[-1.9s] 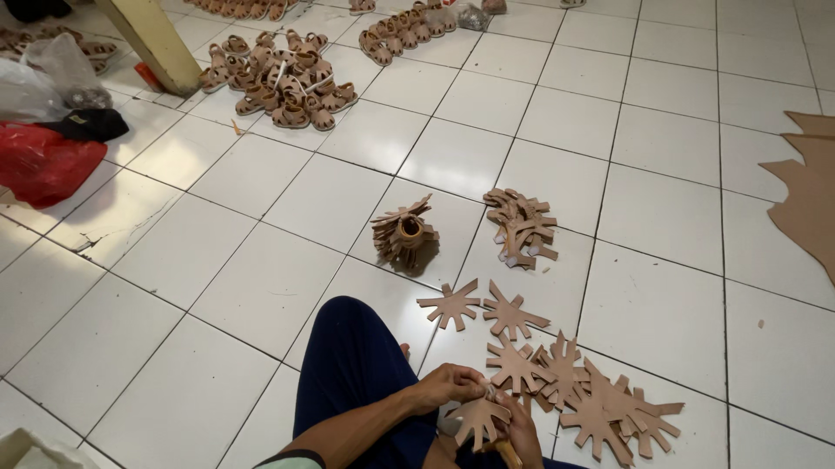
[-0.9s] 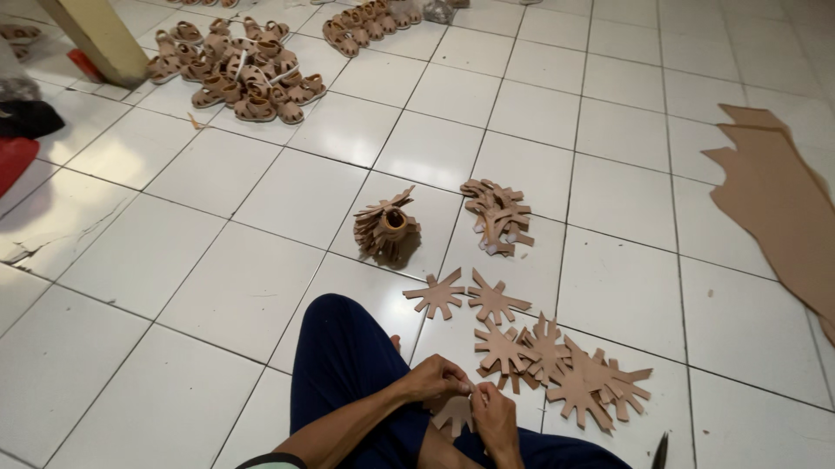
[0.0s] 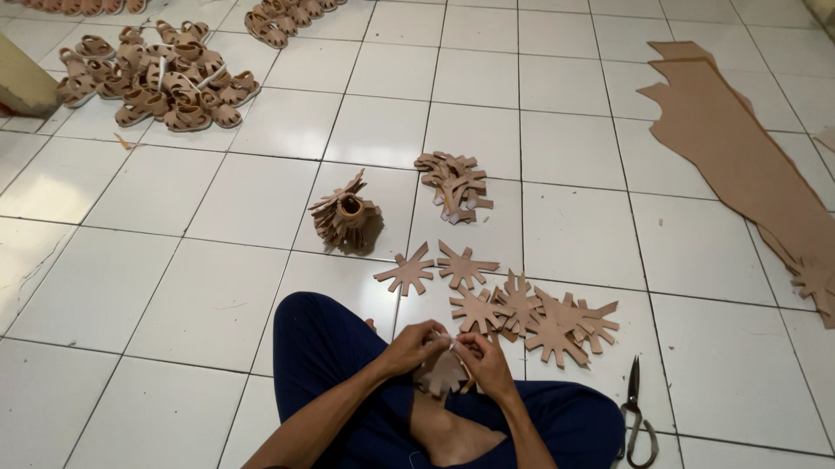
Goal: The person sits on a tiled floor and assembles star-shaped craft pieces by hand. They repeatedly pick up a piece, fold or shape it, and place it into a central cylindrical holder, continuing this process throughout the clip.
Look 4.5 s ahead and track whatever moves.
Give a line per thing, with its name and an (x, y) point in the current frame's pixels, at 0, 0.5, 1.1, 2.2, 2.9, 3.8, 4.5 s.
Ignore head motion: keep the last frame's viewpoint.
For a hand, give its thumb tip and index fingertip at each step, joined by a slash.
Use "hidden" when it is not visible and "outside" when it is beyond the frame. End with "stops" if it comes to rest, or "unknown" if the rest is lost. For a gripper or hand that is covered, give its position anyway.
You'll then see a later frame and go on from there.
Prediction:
tan star-shaped piece with strap: (444, 371) (439, 370) (440, 378) (441, 383) (434, 370) (433, 370) (461, 363)
left hand: (452, 343)/(451, 338) (446, 341)/(448, 341) (446, 352)/(445, 344) (440, 349)/(440, 355) (427, 322)/(430, 328) (434, 327)/(429, 332) (441, 331)/(441, 321)
right hand: (451, 346)/(452, 341) (451, 345)/(450, 343) (446, 349)/(447, 349) (432, 351)/(441, 356) (431, 342)/(440, 338) (439, 340)/(440, 335) (477, 347)/(473, 337)

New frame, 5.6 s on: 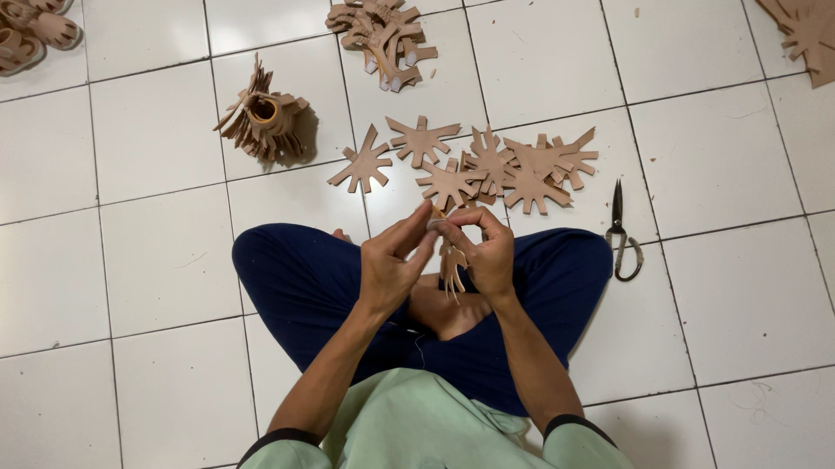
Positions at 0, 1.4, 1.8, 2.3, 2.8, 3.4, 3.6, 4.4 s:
tan star-shaped piece with strap: (449, 257) (394, 203) (399, 197) (395, 216) (259, 116) (245, 96) (253, 96) (245, 100)
left hand: (434, 238)/(428, 201) (413, 234)/(402, 218) (412, 237)/(406, 220) (409, 250)/(410, 228) (308, 150)/(312, 139) (299, 115)/(285, 107) (304, 118)/(288, 108) (313, 134)/(294, 107)
right hand: (440, 229)/(449, 225) (464, 207)/(451, 211) (425, 234)/(423, 208) (419, 245)/(410, 230) (450, 226)/(445, 213) (442, 253)/(441, 245) (437, 259)/(437, 249) (304, 109)/(288, 96)

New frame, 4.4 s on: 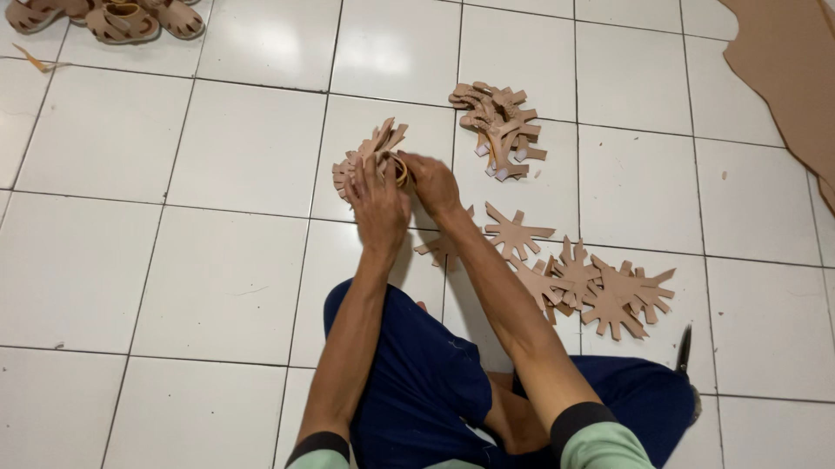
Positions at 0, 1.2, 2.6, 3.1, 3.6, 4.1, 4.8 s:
tan star-shaped piece: (441, 245) (441, 245) (442, 227) (450, 224) (479, 258) (466, 292) (493, 274)
tan strap with white tab: hidden (468, 227) (488, 352) (486, 355) (497, 385) (504, 374) (506, 380)
left hand: (398, 187)/(391, 157) (443, 207)/(440, 188) (436, 222)/(434, 203) (436, 242)/(432, 233) (468, 275)/(466, 262) (472, 277)/(463, 248) (481, 312)/(484, 290)
right hand: (397, 161)/(388, 145) (472, 263)/(483, 243) (511, 306)/(509, 302) (510, 304)/(504, 302) (499, 310)/(488, 301) (522, 300)/(509, 301) (522, 302)/(510, 292)

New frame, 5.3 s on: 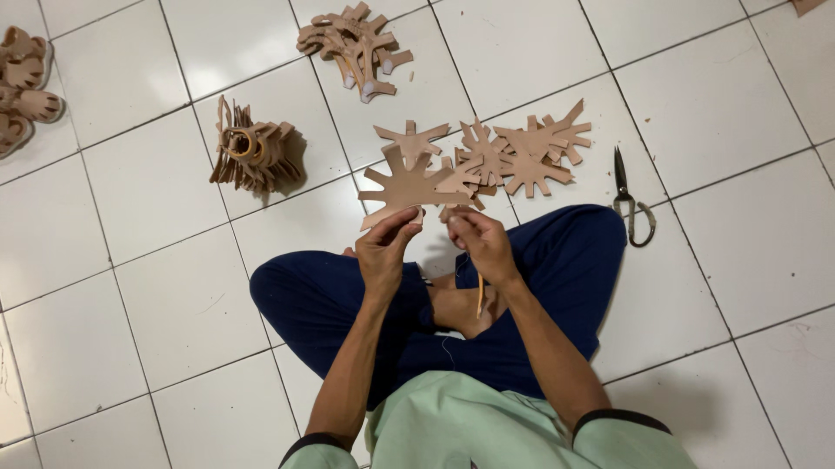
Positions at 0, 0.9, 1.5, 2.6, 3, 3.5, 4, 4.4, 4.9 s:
tan star-shaped piece: (410, 188) (436, 194) (435, 207) (423, 180) (429, 193) (426, 236) (428, 227) (419, 225) (432, 213)
tan strap with white tab: (480, 292) (474, 292) (499, 283) (478, 280) (462, 277) (522, 280) (493, 295) (476, 291) (464, 290)
left hand: (419, 227)/(413, 208) (433, 230)/(432, 221) (440, 224)/(451, 219) (406, 202)/(411, 186) (421, 226)/(420, 208) (431, 260)/(433, 240) (428, 257)/(427, 240) (420, 248)/(420, 231) (415, 247)/(415, 233)
right hand: (455, 218)/(444, 221) (440, 229)/(449, 208) (449, 229)/(458, 217) (455, 209)/(448, 182) (434, 220)/(436, 209) (442, 255)/(447, 243) (444, 260)/(451, 255) (434, 251)/(425, 242) (425, 254)/(418, 241)

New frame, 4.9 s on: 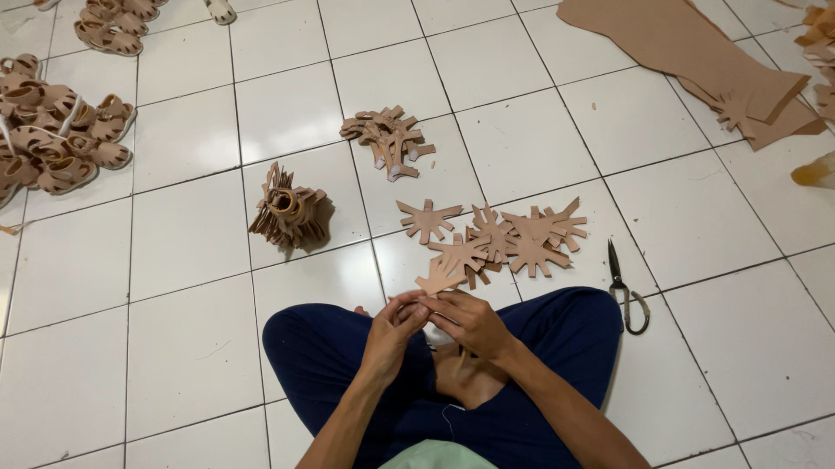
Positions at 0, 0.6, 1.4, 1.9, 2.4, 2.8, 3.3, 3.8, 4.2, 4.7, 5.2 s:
tan star-shaped piece: (441, 279) (438, 287) (452, 258) (433, 254) (424, 247) (417, 233) (426, 234) (412, 237) (424, 263) (372, 241) (271, 190)
tan strap with white tab: (466, 358) (458, 369) (466, 326) (450, 336) (444, 321) (427, 280) (434, 284) (429, 282) (436, 306) (394, 267) (292, 200)
left hand: (422, 310)/(423, 297) (415, 307)/(408, 315) (437, 308)/(433, 283) (437, 316)/(447, 296) (462, 321)/(464, 302) (422, 281)/(428, 273) (428, 281)/(431, 275) (422, 284)/(427, 277) (413, 298)/(423, 284) (381, 258)/(385, 255) (290, 194)/(278, 206)
right hand: (431, 317)/(426, 304) (432, 361)/(431, 311) (467, 277)/(463, 277) (452, 278)/(442, 272) (454, 261)/(443, 258) (459, 265)/(444, 255) (443, 272)/(440, 258) (436, 276)/(442, 262) (436, 293)/(434, 271) (446, 279)/(443, 259) (452, 298)/(447, 294)

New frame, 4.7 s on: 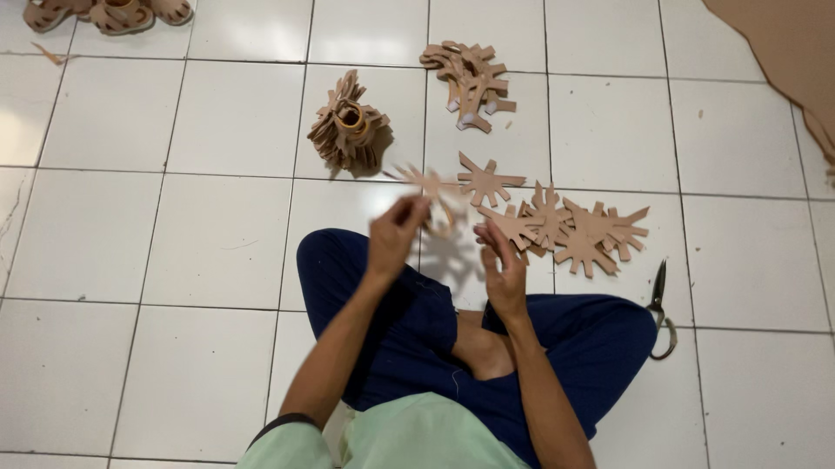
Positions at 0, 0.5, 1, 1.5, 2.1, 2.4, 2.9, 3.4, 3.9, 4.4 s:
tan star-shaped piece: (429, 185) (334, 98) (328, 94) stops
tan strap with white tab: (444, 219) (354, 116) (344, 107) stops
tan strap with white tab: (472, 107) (472, 107) (472, 107) (465, 109) (495, 141) (489, 290) (500, 272) (486, 317) (486, 297) (491, 296)
left hand: (425, 205)/(428, 202) (348, 108)/(331, 118) (410, 170)/(403, 159) (464, 131)/(454, 111) (472, 176)/(472, 169) (475, 298)/(480, 290) (475, 258)/(471, 257) (466, 289)/(469, 277) (477, 264)/(475, 262) (469, 174)/(475, 157)
right hand: (483, 246)/(484, 224) (476, 264)/(469, 259) (453, 271)/(453, 263) (438, 283)/(439, 276) (470, 262)/(485, 249) (497, 250)/(509, 231) (477, 270)/(490, 252) (466, 295)/(469, 287) (482, 282)/(483, 280) (492, 263)/(493, 256)

